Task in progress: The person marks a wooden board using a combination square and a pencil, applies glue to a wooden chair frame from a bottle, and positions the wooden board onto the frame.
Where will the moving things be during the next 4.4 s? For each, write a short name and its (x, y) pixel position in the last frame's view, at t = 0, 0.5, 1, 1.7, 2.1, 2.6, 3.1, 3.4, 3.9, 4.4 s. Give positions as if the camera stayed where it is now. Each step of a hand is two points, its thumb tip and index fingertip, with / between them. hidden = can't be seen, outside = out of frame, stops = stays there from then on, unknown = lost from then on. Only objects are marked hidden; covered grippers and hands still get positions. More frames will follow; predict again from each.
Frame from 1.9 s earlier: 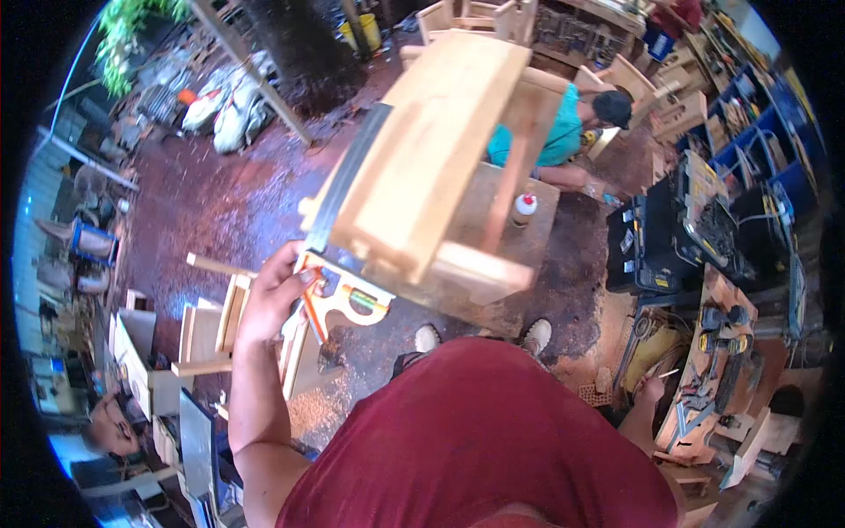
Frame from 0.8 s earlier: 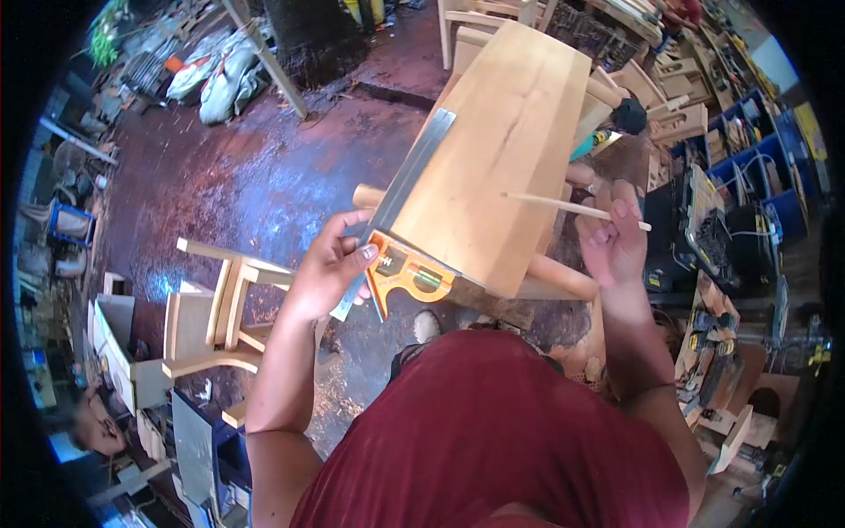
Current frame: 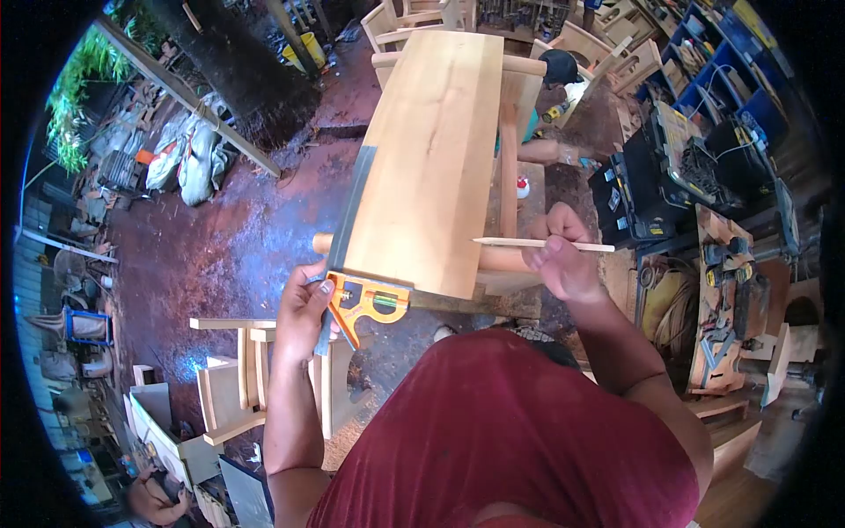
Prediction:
long pale wooden pencil: (545, 243) (591, 221) (440, 162) (424, 186) (430, 123) (420, 111) (421, 115) (425, 114) (420, 118) (416, 119)
right hand: (555, 237)/(552, 231) (612, 215)/(566, 211) (418, 163)/(401, 162) (384, 199)/(381, 200) (379, 144)/(381, 140) (375, 136)/(382, 135) stops

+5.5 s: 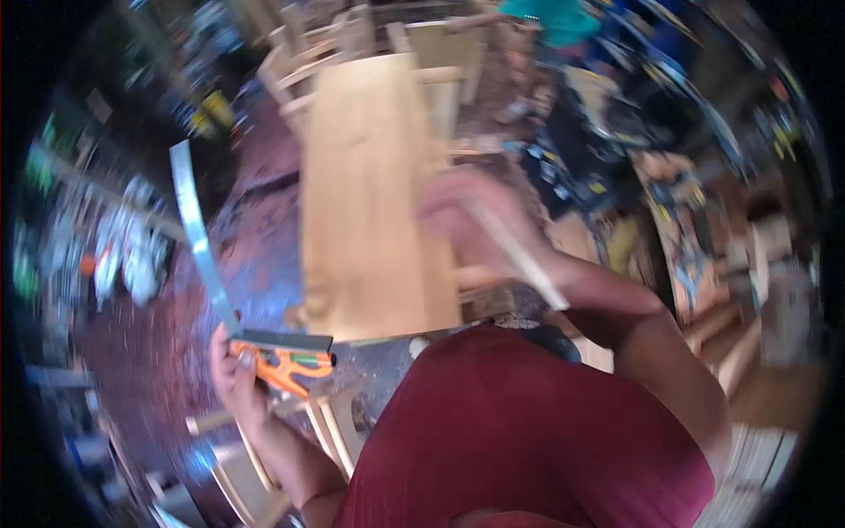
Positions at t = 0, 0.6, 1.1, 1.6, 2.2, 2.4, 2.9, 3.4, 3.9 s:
orange combination square with steel blade: (248, 341) (670, 181) (698, 234) (701, 229) (694, 249) (692, 244) stops
long pale wooden pencil: (512, 251) (666, 232) hidden hidden hidden hidden hidden hidden hidden
wood glue bottle with red cap: hidden (455, 197) (455, 197) (455, 197) (455, 197) (455, 197) (455, 197) (455, 197) (475, 216)
left hand: (248, 348)/(231, 314) (421, 193)/(400, 151) (336, 241)/(301, 240) (293, 274)/(265, 282) (311, 288)/(287, 289) (322, 287)/(295, 286) (352, 284)/(326, 282) (338, 256)/(311, 244) (395, 395)/(387, 388)
right hand: (440, 218)/(428, 197) (654, 202)/(652, 189) (682, 239)/(682, 247) (695, 241)/(693, 244) (689, 253)/(696, 253) (692, 247)/(695, 248) (693, 229)/(697, 230) (484, 218)/(491, 194) (477, 215)/(475, 207)

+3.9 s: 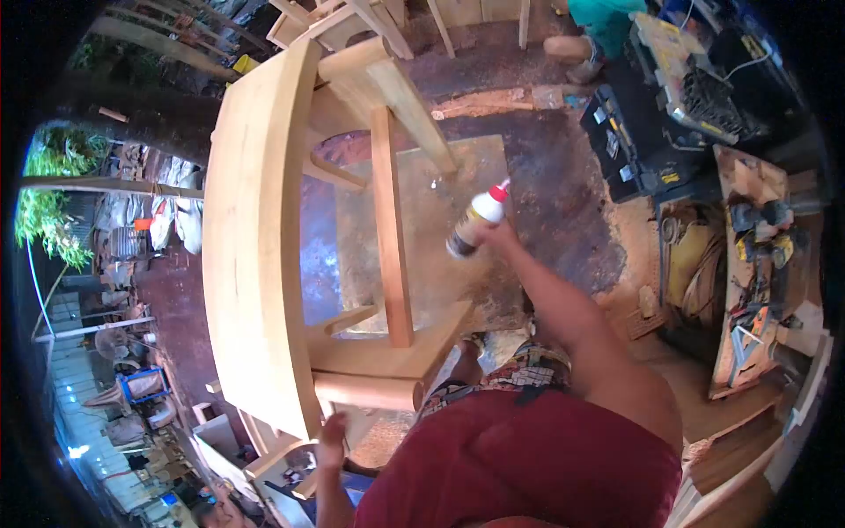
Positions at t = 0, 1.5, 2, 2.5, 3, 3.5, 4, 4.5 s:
wood glue bottle with red cap: (477, 222) (560, 186) (477, 228) (465, 211) (525, 214) (461, 203) (454, 203) (460, 210)
left hand: (333, 422)/(331, 411) (394, 366)/(389, 352) (402, 361)/(398, 359) stops
right hand: (476, 223)/(480, 208) (591, 180)/(598, 144) (478, 212)/(493, 182) (460, 199)/(475, 165) (502, 229)/(534, 185) (455, 200)/(471, 154) (446, 201)/(457, 155) (459, 203)/(467, 162)

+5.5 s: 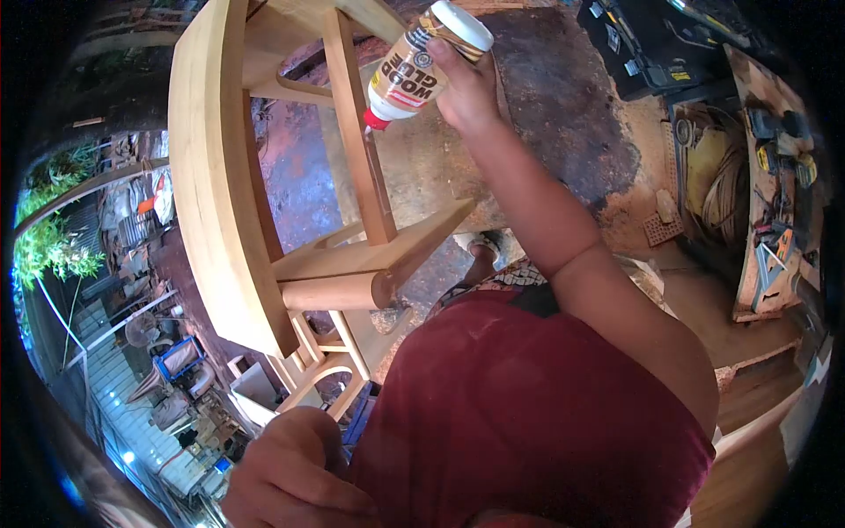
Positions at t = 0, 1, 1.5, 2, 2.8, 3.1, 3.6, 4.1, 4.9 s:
wood glue bottle with red cap: (422, 66) (440, 84) (441, 105) (436, 78) (425, 64) (441, 97) (444, 103) (445, 115) (446, 105)
left hand: outside (351, 295)/(344, 257) (361, 299)/(345, 257) (362, 301)/(345, 257) unknown
right hand: (434, 46)/(438, 18) (455, 57)/(455, 39) (461, 78)/(454, 62) (451, 53)/(451, 34) (433, 42)/(438, 17) (455, 72)/(453, 57) (465, 76)/(463, 66) (465, 87)/(463, 77) (469, 78)/(463, 68)

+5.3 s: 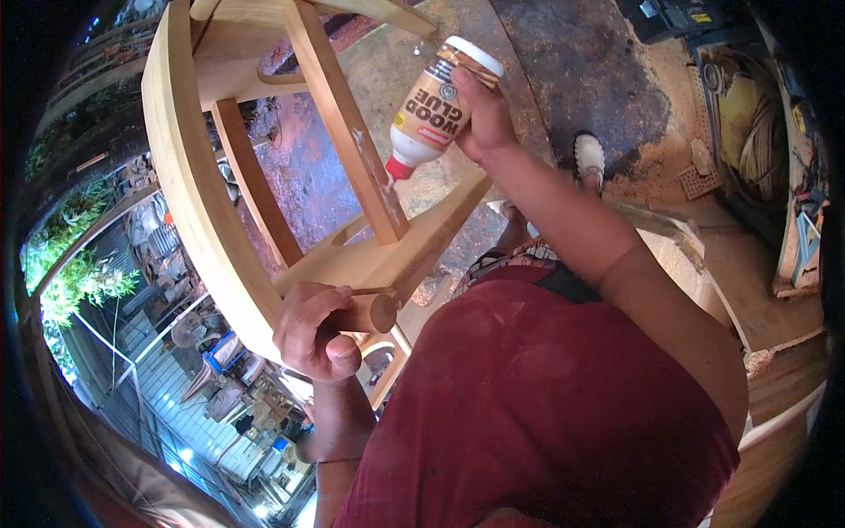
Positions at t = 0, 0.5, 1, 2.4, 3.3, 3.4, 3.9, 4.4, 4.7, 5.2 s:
wood glue bottle with red cap: (441, 107) (430, 82) (434, 100) (412, 70) (500, 93) (504, 92) (481, 83) (481, 83) (481, 83) (480, 91)
left hand: (354, 345)/(340, 289) (354, 343)/(340, 288) (351, 346)/(339, 289) (352, 350)/(340, 292) (346, 349)/(332, 296) (343, 349)/(331, 294) (336, 339)/(329, 292) (333, 323)/(321, 292) (361, 295)/(339, 270) (376, 284)/(355, 263)
right hand: (458, 72)/(448, 60) (443, 46)/(435, 31) (447, 65)/(434, 48) (443, 31)/(428, 19) (485, 72)/(486, 80) (485, 85)/(491, 86) (468, 98)/(464, 89) (397, 101)/(393, 80) (447, 65)/(446, 62) (448, 119)/(449, 109)

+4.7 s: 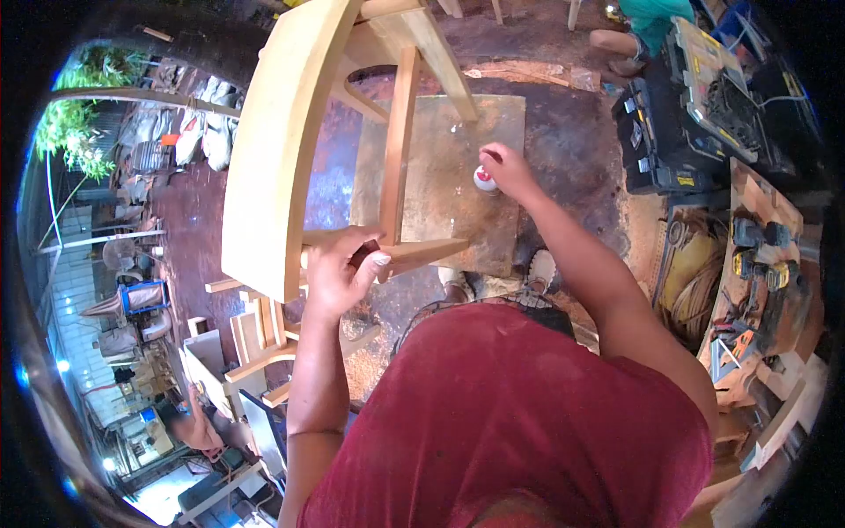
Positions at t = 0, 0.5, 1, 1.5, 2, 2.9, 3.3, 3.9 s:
wood glue bottle with red cap: (486, 178) (486, 181) (485, 143) (465, 115) (470, 120) (470, 121) (470, 119) hidden
right hand: (482, 152)/(481, 149) (453, 190)/(457, 183) (481, 134)/(483, 121) (472, 100)/(478, 84) (475, 111)/(489, 90) stops

